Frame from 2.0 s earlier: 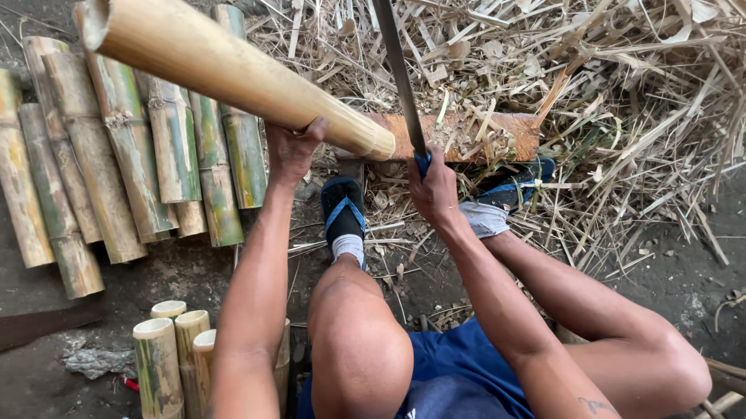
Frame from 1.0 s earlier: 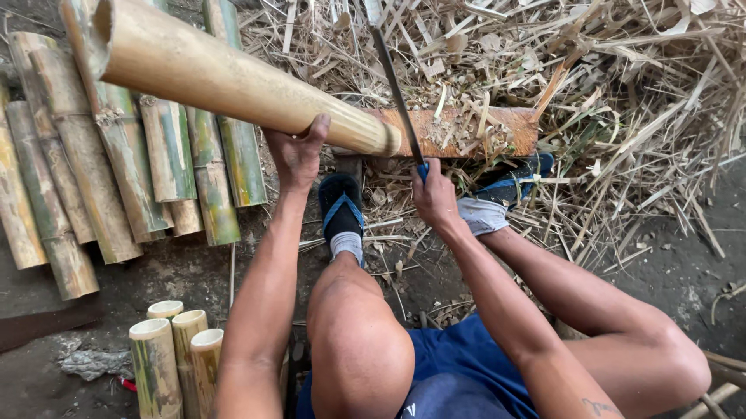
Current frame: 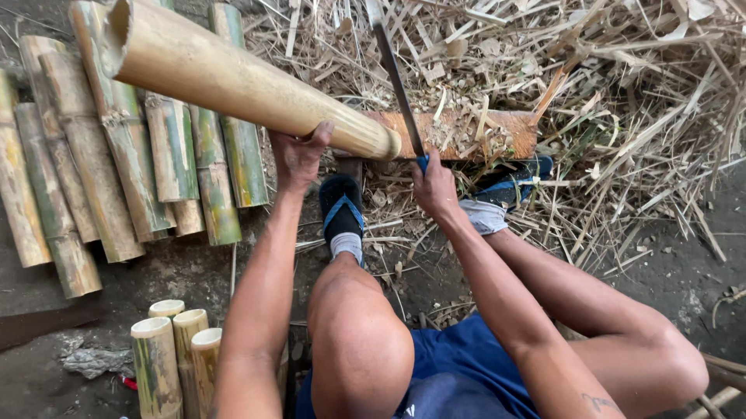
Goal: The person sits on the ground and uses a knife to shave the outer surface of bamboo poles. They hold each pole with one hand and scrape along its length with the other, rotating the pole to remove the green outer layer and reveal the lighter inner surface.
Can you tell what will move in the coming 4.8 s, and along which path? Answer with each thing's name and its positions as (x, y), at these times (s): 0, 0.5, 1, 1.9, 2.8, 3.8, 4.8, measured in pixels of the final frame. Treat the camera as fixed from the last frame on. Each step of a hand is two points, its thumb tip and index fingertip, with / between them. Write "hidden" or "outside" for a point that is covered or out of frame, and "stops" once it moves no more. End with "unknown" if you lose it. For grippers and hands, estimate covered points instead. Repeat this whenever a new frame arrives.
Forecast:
pale shaved bamboo pole: (249, 87) (247, 86) (233, 93) (236, 99) (244, 90) (252, 111) (245, 100)
long knife with blue handle: (400, 93) (403, 101) (398, 115) (395, 82) (396, 81) (400, 113) (389, 103)
left hand: (329, 127)/(297, 98) (326, 129)/(300, 99) (320, 127)/(266, 98) (325, 124)/(273, 102) (334, 133)/(304, 104) (329, 133)/(273, 108) (327, 139)/(287, 105)
right hand: (416, 162)/(425, 159) (416, 165)/(427, 159) (411, 177)/(422, 174) (407, 164)/(414, 162) (407, 159)/(415, 155) (414, 165)/(424, 166) (411, 171)/(420, 167)

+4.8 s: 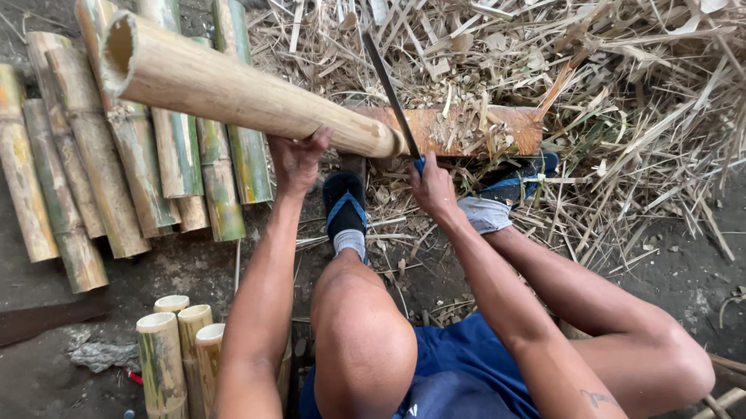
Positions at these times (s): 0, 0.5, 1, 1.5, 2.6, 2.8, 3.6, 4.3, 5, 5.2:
pale shaved bamboo pole: (249, 97) (272, 72) (258, 91) (249, 88) (253, 103) (246, 106) (289, 199) (297, 179) (302, 53) (285, 46)
long knife with blue handle: (393, 101) (394, 109) (403, 116) (403, 82) (405, 112) (399, 81) (417, 145) (404, 151) (424, 147) (413, 121)
left hand: (330, 136)/(291, 102) (363, 125)/(290, 96) (344, 124)/(266, 104) (343, 126)/(278, 98) (334, 137)/(288, 107) (330, 140)/(294, 110) (288, 210)/(300, 207) (323, 181)/(302, 127) (366, 102)/(293, 48) (362, 108)/(297, 63)
right hand: (414, 169)/(423, 165) (408, 170)/(418, 167) (413, 174)/(423, 171) (416, 159)/(423, 155) (415, 164)/(426, 161) (417, 164)/(429, 158) (425, 194)/(434, 190) (416, 197)/(426, 193) (427, 197)/(437, 195) (422, 185)/(431, 179)

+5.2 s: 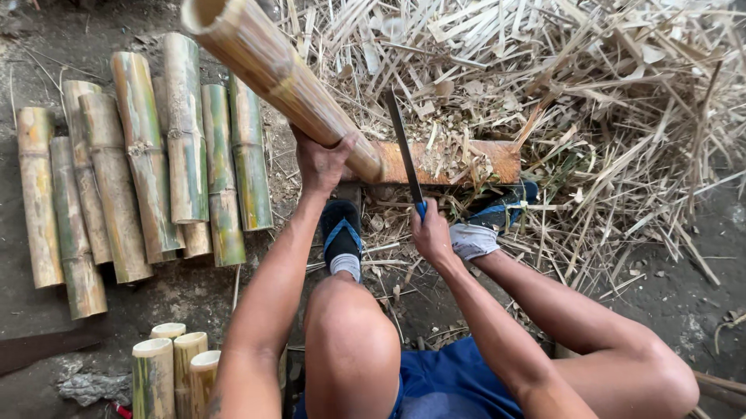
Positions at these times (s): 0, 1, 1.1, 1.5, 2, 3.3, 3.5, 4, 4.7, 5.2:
pale shaved bamboo pole: (289, 88) (237, 105) (233, 109) (242, 105) (241, 109) (261, 119) (262, 121) (258, 114) (257, 118) (263, 116)
long knife with blue handle: (404, 151) (377, 134) (375, 109) (366, 126) (389, 145) (396, 125) (391, 139) (394, 115) (386, 133) (383, 145)
left hand: (356, 138)/(299, 103) (315, 142)/(282, 119) (312, 144)/(284, 122) (321, 148)/(291, 122) (314, 149)/(275, 120) (315, 150)/(280, 124) (317, 150)/(285, 124) (324, 148)/(268, 124) (325, 147)/(269, 124) (331, 153)/(292, 125)
right hand: (415, 209)/(423, 204) (393, 189)/(402, 185) (395, 186)/(404, 183) (390, 184)/(396, 183) (403, 197)/(413, 195) (413, 193)/(422, 188) (410, 199)/(419, 193) (410, 194)/(421, 186) (404, 192)/(414, 189) (405, 191)/(416, 188)

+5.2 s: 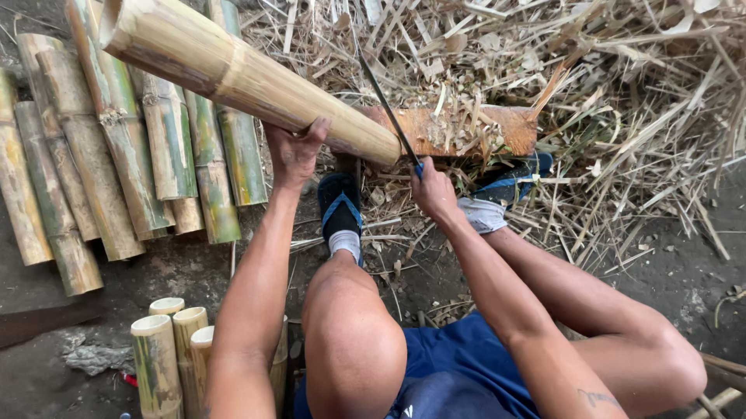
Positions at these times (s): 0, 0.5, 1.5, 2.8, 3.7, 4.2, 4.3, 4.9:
pale shaved bamboo pole: (252, 83) (256, 81) (252, 90) (251, 88) (247, 90) (244, 97) (248, 99) (243, 83)
long knife with blue handle: (389, 114) (401, 116) (408, 74) (419, 76) (409, 82) (398, 89) (400, 91) (410, 77)
left hand: (331, 127)/(286, 92) (331, 130)/(271, 94) (330, 133)/(296, 96) (332, 129)/(278, 98) (327, 137)/(290, 101) (327, 136)/(293, 104) (328, 137)/(294, 105) (328, 118)/(259, 96)
right hand: (412, 167)/(424, 164) (413, 172)/(422, 170) (421, 156)/(431, 152) (424, 164)/(436, 154) (421, 166)/(434, 160) (415, 167)/(426, 164) (414, 170)/(424, 167) (422, 167)/(434, 155)

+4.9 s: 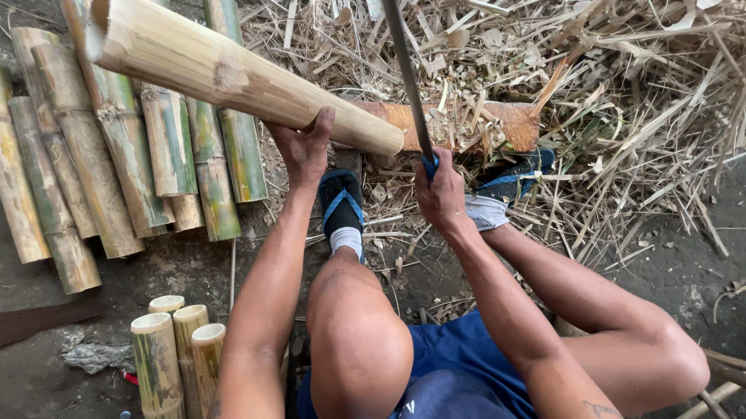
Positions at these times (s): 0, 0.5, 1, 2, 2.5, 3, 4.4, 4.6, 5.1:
pale shaved bamboo pole: (245, 83) (263, 88) (254, 78) (252, 83) (254, 88) (240, 91) (253, 89) (255, 85) (243, 90)
long knife with blue handle: (409, 79) (390, 79) (407, 77) (408, 81) (393, 95) (398, 132) (402, 86) (387, 104) (399, 121)
left hand: (329, 118)/(260, 96) (342, 121)/(269, 99) (336, 124)/(290, 90) (330, 126)/(297, 95) (333, 134)/(300, 100) (323, 118)/(267, 93) (335, 131)/(304, 99) (339, 133)/(302, 98) (324, 126)/(274, 95)
right hand: (421, 167)/(433, 156) (411, 163)/(421, 158) (420, 164)/(431, 161) (421, 172)/(432, 166) (416, 173)/(426, 167) (411, 188)/(420, 183) (416, 163)/(426, 156) (413, 166)/(422, 169) (413, 178)/(423, 175)

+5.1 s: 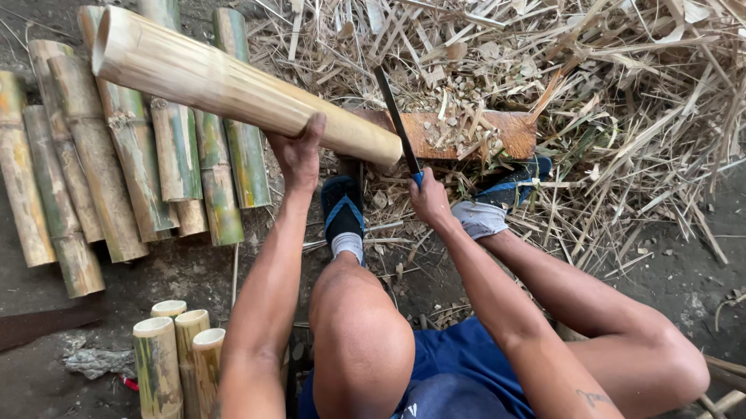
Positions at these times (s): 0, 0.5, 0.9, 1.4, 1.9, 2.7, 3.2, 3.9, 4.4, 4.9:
pale shaved bamboo pole: (245, 94) (248, 93) (255, 96) (257, 96) (260, 93) (246, 94) (262, 102) stops
long knife with blue handle: (399, 125) (386, 111) (393, 90) (399, 89) (398, 115) (402, 127) (412, 83) (414, 78) (412, 79) (408, 91)
left hand: (324, 129)/(275, 100) (335, 129)/(290, 101) (337, 128)/(296, 102) (336, 133)/(309, 106) (342, 136)/(298, 102) (327, 126)/(266, 101) (336, 122)/(274, 105) (336, 120)/(266, 106) (335, 128)/(286, 102) (335, 131)/(294, 107)
right hand: (412, 180)/(423, 177) (410, 166)/(417, 166) (412, 167)/(420, 164) (414, 165)/(424, 161) (412, 173)/(422, 169) (412, 181)/(424, 174) (419, 159)/(426, 156) (422, 156)/(432, 151) (424, 160)/(434, 156) (422, 164)/(432, 161)

